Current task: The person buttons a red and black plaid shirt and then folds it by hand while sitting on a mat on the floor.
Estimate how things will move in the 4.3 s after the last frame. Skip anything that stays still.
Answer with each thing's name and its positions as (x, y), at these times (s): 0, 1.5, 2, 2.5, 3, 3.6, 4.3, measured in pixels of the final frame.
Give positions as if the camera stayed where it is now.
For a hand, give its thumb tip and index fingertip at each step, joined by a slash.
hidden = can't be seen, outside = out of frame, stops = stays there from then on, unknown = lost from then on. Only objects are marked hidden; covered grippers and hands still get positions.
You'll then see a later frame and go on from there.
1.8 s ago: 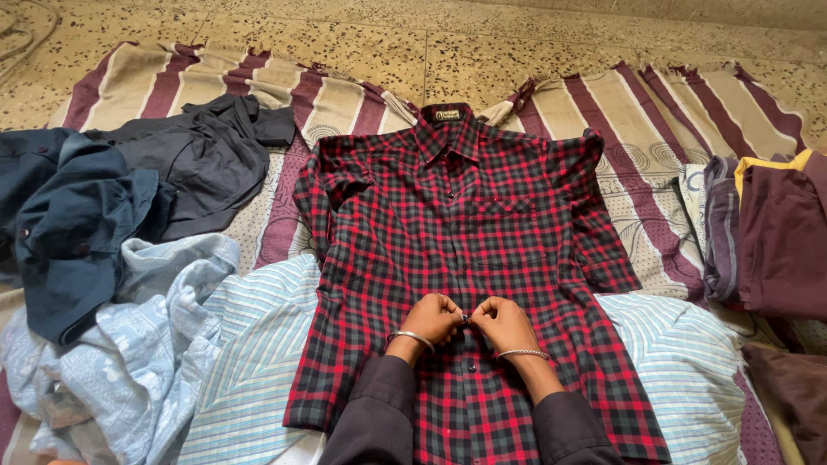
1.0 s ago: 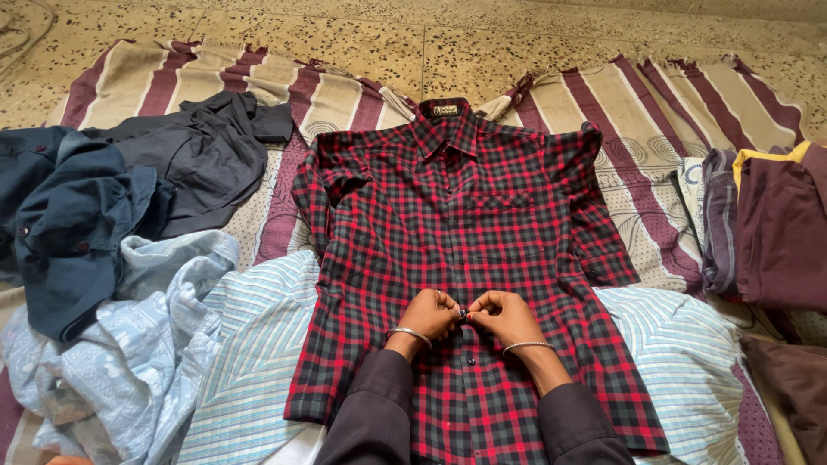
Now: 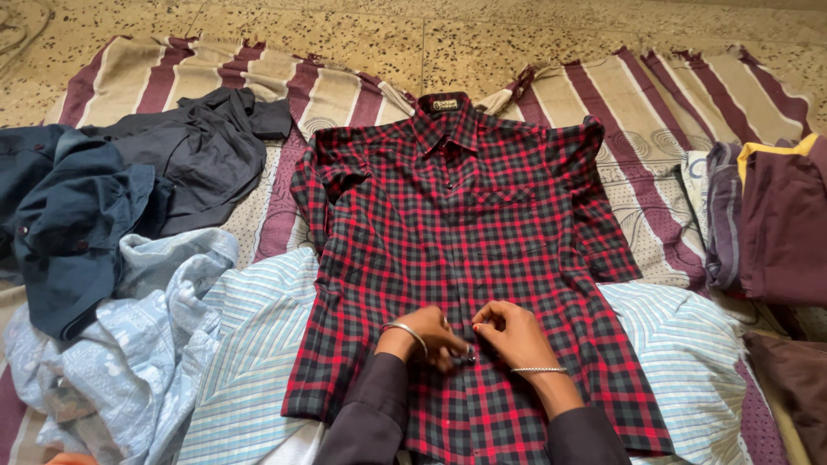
red and black plaid shirt: (461, 265) (460, 267) (458, 266) (458, 264) (458, 266) (458, 285) (470, 279)
left hand: (465, 347)/(452, 346) (464, 348)/(445, 323) (470, 326)/(448, 310) (471, 320)/(449, 305) (470, 319)/(448, 309) (419, 274)/(409, 236) (353, 248)/(341, 231)
right hand: (477, 325)/(478, 324) (477, 347)/(478, 350) (478, 329)/(478, 328) (483, 323)/(475, 317) (477, 325)/(483, 321) (517, 289)/(521, 258) (613, 246)/(603, 238)

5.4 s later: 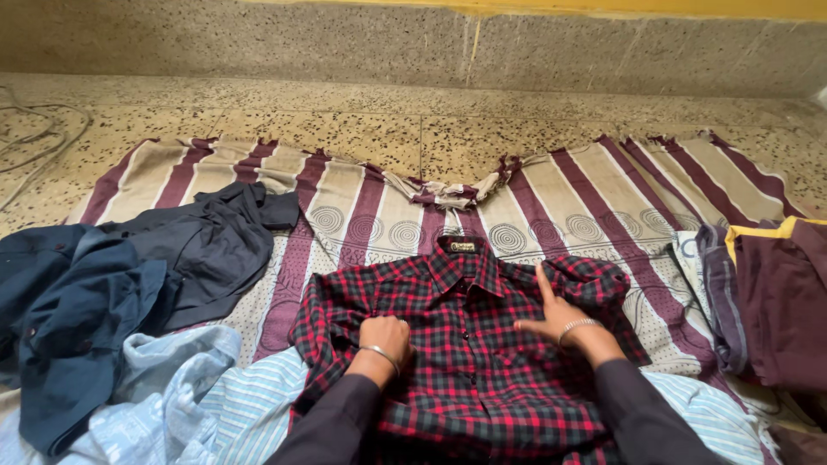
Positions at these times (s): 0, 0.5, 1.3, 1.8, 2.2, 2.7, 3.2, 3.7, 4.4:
red and black plaid shirt: (468, 377) (468, 362) (466, 365) (476, 376) (508, 349) (739, 243) (497, 296) (475, 390) (453, 325)
left hand: (410, 347)/(399, 334) (399, 321)/(380, 254) (399, 323)/(360, 278) (384, 323)/(363, 305) (340, 184)/(342, 178) unknown
right hand: (516, 331)/(541, 266) (524, 328)/(519, 248) (527, 327)/(535, 268) (569, 320)/(576, 306) (724, 190)/(711, 188) outside (691, 139)/(650, 161) (635, 351)/(590, 308) (514, 331)/(527, 288)

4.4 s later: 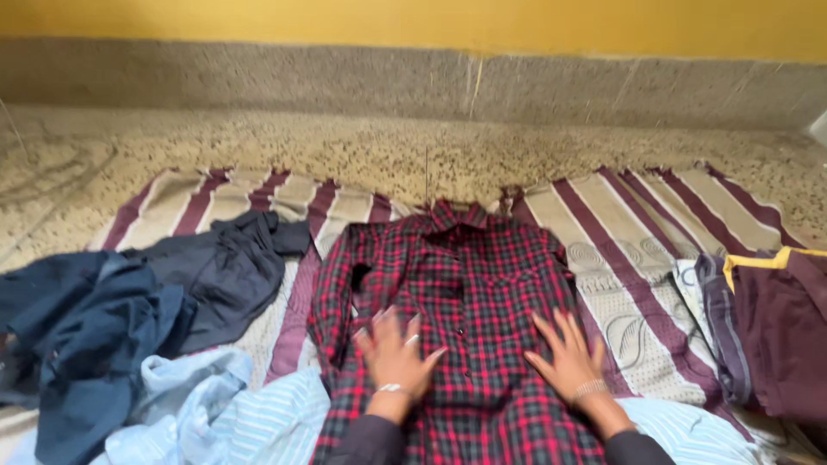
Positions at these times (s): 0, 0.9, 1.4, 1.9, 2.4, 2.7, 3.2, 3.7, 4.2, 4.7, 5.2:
red and black plaid shirt: (461, 346) (460, 374) (462, 371) (458, 362) (457, 352) stops
left hand: (441, 351)/(412, 315) (330, 378)/(328, 366) (415, 447)/(416, 372) (442, 296)/(444, 293) (437, 277)/(446, 261) (443, 278)/(445, 262) (448, 267)/(448, 264) (449, 279)/(449, 278) (443, 279)/(444, 277) (450, 283)/(452, 275) (447, 273)/(447, 273)
right hand: (522, 352)/(534, 309) (591, 388)/(590, 374) (533, 440)/(518, 369) (463, 290)/(469, 292) (454, 265)/(464, 287) (467, 272)/(469, 278) (468, 277)/(471, 276) (458, 283)/(461, 281) (455, 279)/(457, 284) stops

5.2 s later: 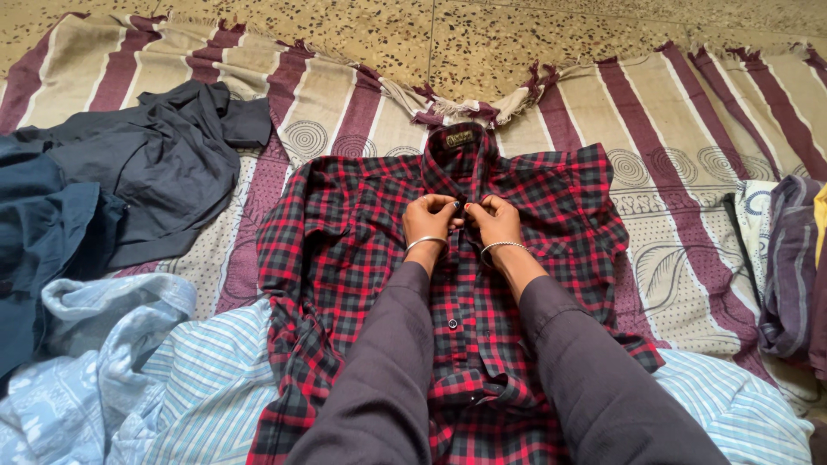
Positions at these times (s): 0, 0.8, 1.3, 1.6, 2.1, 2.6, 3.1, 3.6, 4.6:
left hand: (453, 201)/(454, 201) (446, 215)/(446, 214) (448, 216)/(448, 217) (448, 214)/(449, 216) (449, 216)/(451, 212) (451, 214)/(445, 210) (449, 213)/(445, 213) (452, 210)/(448, 214) (452, 213)/(452, 216)
right hand: (468, 205)/(472, 211) (470, 221)/(473, 223) (461, 221)/(470, 229) (461, 222)/(468, 229) (468, 217)/(467, 226) (470, 214)/(468, 221) (468, 212)/(472, 214) (470, 218)/(469, 220) (461, 212)/(469, 223)

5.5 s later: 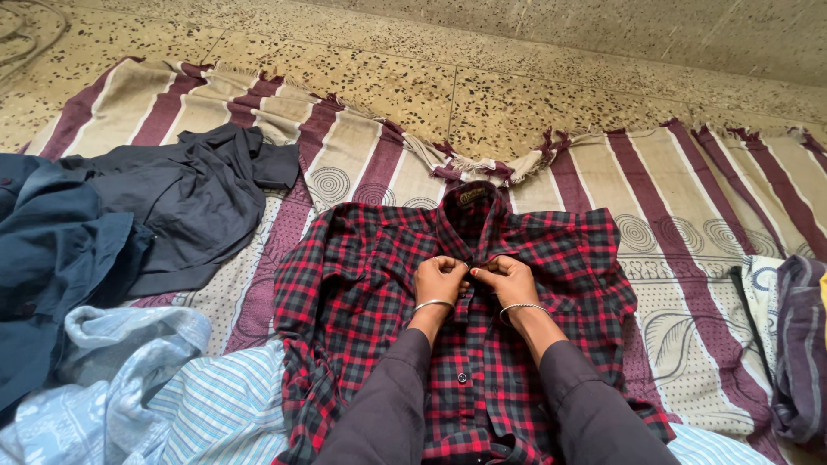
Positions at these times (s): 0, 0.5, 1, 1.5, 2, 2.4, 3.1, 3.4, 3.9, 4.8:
red and black plaid shirt: (467, 350) (467, 351) (467, 350) (467, 348) (469, 348) (468, 349) (466, 348) (467, 336) (467, 330) (471, 341)
left hand: (464, 264)/(464, 268) (462, 263)/(463, 265) (468, 271)/(461, 266) (462, 260)/(459, 264) (462, 265)/(463, 266) (463, 263)/(462, 264) (463, 268)/(457, 270) (440, 264)/(437, 258) (378, 233)/(369, 215) (461, 245)/(463, 234)
right hand: (474, 272)/(477, 270) (484, 269)/(482, 274) (478, 268)/(479, 274) (488, 275)/(478, 274) (475, 268)/(474, 264) (476, 263)/(474, 266) (475, 270)/(477, 268) (498, 277)/(492, 263) (552, 257)/(583, 224) (496, 249)/(501, 248)

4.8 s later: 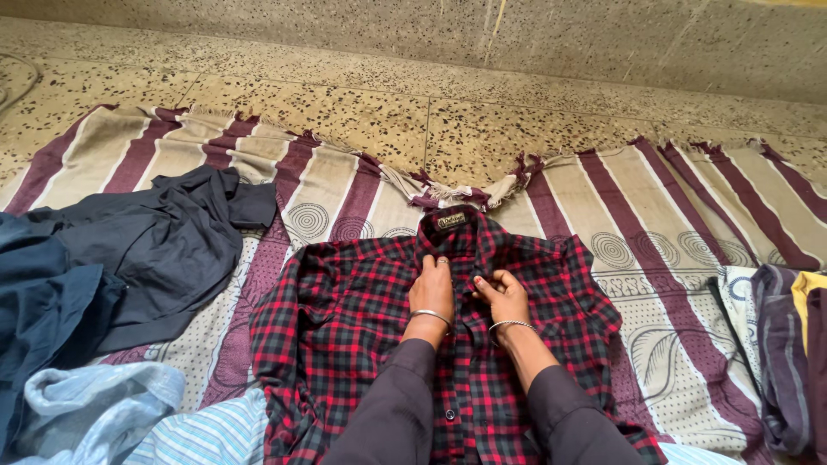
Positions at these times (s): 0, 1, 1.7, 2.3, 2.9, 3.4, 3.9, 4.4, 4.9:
red and black plaid shirt: (457, 375) (458, 378) (456, 379) (455, 381) (457, 382) (455, 382) (451, 401) (455, 446) (458, 430)
left hand: (441, 276)/(442, 265) (448, 288)/(448, 286) (448, 296)/(450, 288) (447, 293)/(445, 286) (446, 292)/(442, 289) (446, 297)/(447, 294) (458, 403)/(438, 348) (459, 462)/(451, 447) (444, 381)/(448, 361)
right hand: (477, 277)/(482, 276) (462, 297)/(465, 293) (462, 296)/(461, 294) (472, 290)/(461, 293) (465, 296)/(461, 291) (470, 296)/(462, 292) (462, 391)/(481, 337) (498, 451)/(497, 423) (470, 390)/(486, 372)

